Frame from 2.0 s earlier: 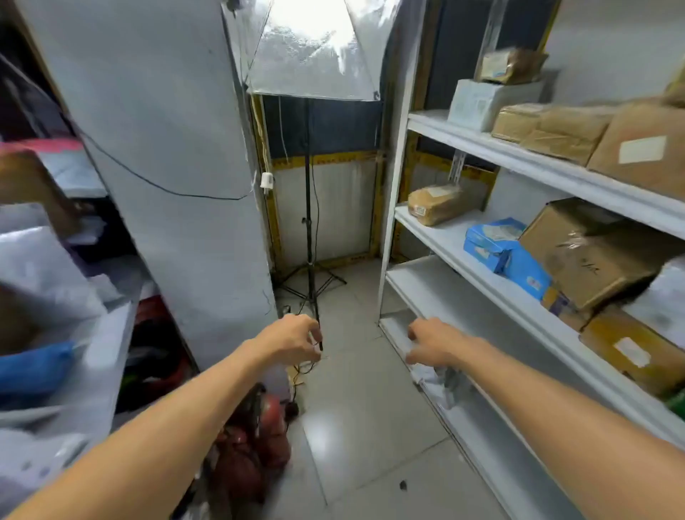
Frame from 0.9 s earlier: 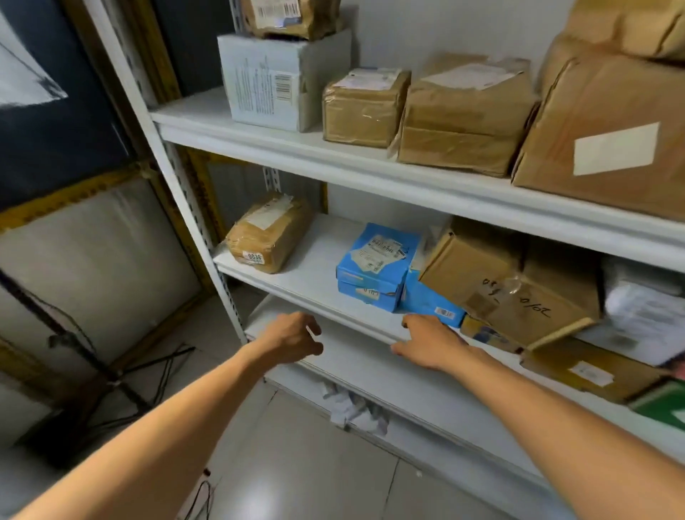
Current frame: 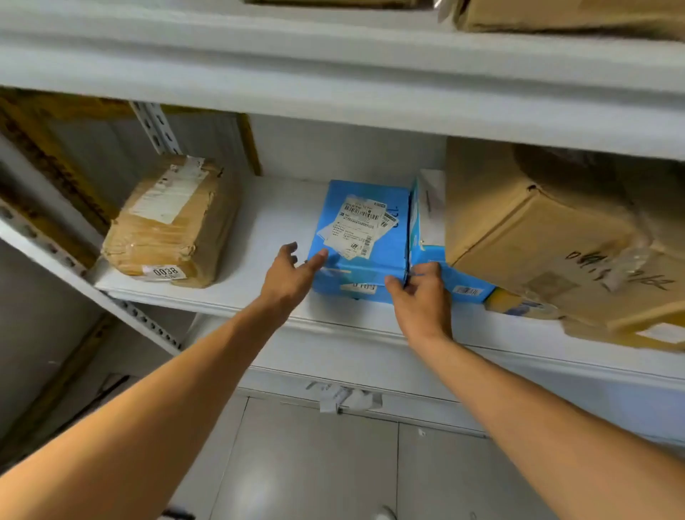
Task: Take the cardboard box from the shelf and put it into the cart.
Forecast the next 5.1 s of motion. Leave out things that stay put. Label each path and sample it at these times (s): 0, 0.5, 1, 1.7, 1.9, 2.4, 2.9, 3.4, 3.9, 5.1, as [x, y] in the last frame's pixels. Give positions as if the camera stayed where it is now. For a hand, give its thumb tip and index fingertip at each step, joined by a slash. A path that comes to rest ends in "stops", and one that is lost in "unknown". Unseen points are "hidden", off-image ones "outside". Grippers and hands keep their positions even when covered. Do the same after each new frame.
small blue box with shipping labels: [361, 238] [346, 255] [322, 255] [313, 252] [329, 245] [294, 245] [279, 237] [288, 196] [284, 219] [275, 239]
left hand: [326, 250]/[298, 241] [313, 283]/[310, 266] [282, 295]/[277, 245] [267, 287]/[257, 236] [277, 287]/[268, 215] [246, 276]/[242, 229] [239, 274]/[245, 225] [222, 182]/[243, 187] [245, 231]/[236, 217] [387, 248]/[377, 199]
right hand: [388, 275]/[406, 275] [371, 280]/[390, 284] [346, 309]/[370, 252] [346, 282]/[352, 236] [359, 257]/[356, 242] [349, 233]/[340, 218] [336, 227]/[334, 217] [318, 178]/[318, 204] [310, 243]/[328, 214] [394, 270]/[410, 269]

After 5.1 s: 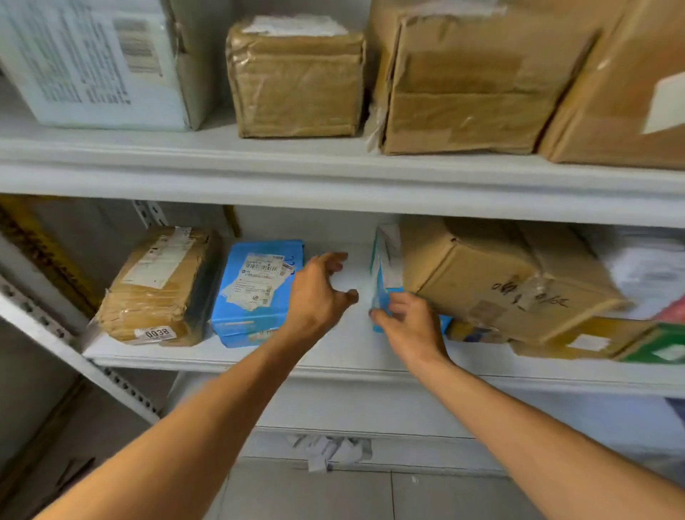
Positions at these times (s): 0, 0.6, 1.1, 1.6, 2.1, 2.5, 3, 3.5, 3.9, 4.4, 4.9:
large brown cardboard box with handwriting: [503, 277] [464, 258] [460, 261] [457, 269] [454, 322] [456, 344] [450, 340] [475, 383] [402, 377] [421, 392] [407, 337]
left hand: [356, 293]/[344, 254] [475, 291]/[435, 247] [466, 243]/[443, 247] [454, 306]/[424, 265] [464, 392]/[431, 337] [473, 480]/[432, 367] outside/[421, 426] outside/[477, 418] outside/[375, 409] [315, 433]/[351, 412] [363, 457]/[343, 373]
right hand: [364, 310]/[378, 309] [554, 317]/[603, 304] [575, 274]/[592, 281] [563, 299]/[571, 283] [557, 412]/[581, 348] [597, 475]/[606, 367] [609, 500]/[608, 414] [618, 404]/[611, 365] [607, 408]/[595, 373] outside/[680, 383] outside/[590, 345]

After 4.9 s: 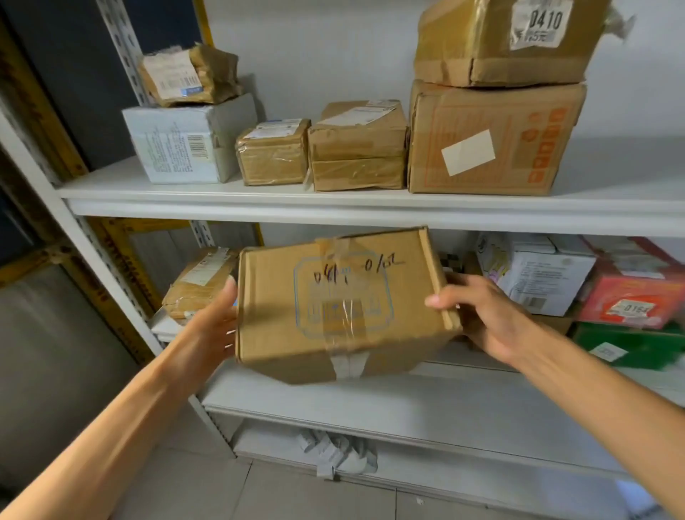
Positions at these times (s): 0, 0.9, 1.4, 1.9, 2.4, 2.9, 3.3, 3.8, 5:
large brown cardboard box with handwriting: [342, 306] [237, 275] [226, 277] [226, 277] [219, 274] stops
teal, blue and white Deeyeo box: [379, 272] [379, 272] [379, 272] [379, 272] [372, 281] [368, 293] [367, 315] [372, 296] [443, 330]
left hand: [239, 282]/[275, 299] [165, 277]/[181, 241] [163, 278]/[179, 254] [183, 267]/[175, 234] [353, 269]/[348, 265] [349, 292]/[342, 289] [344, 326]/[336, 311] [345, 307]/[342, 305] [414, 336]/[405, 297]
right hand: [423, 320]/[414, 291] [279, 286]/[287, 253] [254, 286]/[264, 254] [286, 293]/[300, 278] [378, 291]/[395, 286] [371, 292]/[386, 284] [380, 322]/[397, 301] [407, 307]/[416, 283] [491, 325]/[477, 305]

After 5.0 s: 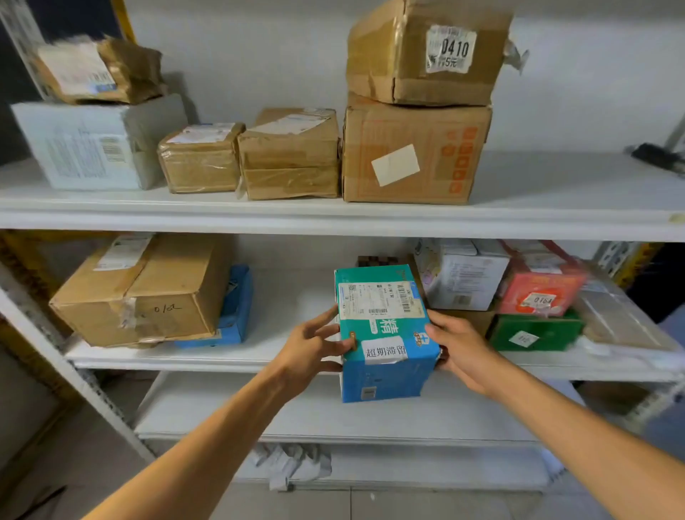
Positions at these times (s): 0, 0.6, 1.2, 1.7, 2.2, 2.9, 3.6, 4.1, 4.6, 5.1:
teal, blue and white Deeyeo box: [383, 332] [629, 463] hidden hidden hidden hidden hidden hidden hidden hidden
left hand: [353, 342]/[344, 303] [575, 460]/[607, 409] unknown
right hand: [422, 326]/[411, 307] outside unknown

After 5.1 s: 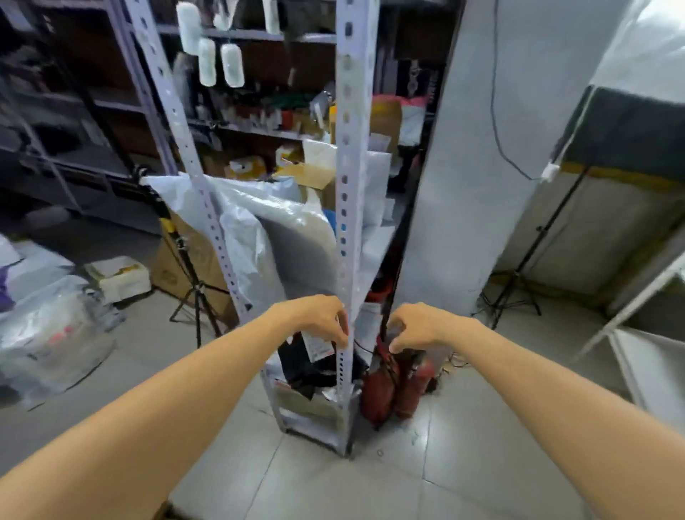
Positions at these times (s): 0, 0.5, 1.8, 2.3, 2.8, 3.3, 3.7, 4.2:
left hand: [346, 344]/[345, 336] [645, 368]/[640, 360] outside outside outside outside outside outside
right hand: [389, 347]/[394, 327] outside outside outside outside outside outside outside

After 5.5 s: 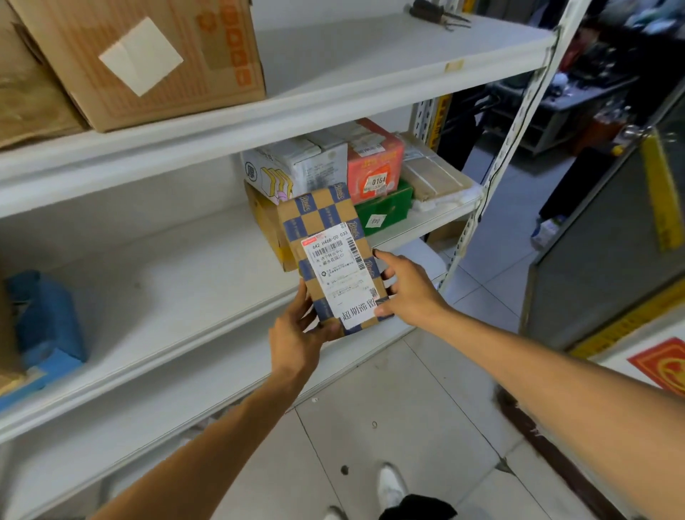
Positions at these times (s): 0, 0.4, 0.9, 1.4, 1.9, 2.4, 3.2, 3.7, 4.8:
blue and brown checkered box: [334, 259] [478, 266] outside outside outside outside outside outside outside
left hand: [338, 323]/[310, 277] [461, 321]/[468, 273] outside outside outside outside outside outside unknown
right hand: [373, 311]/[367, 253] [500, 333]/[508, 279] outside outside outside outside outside outside unknown

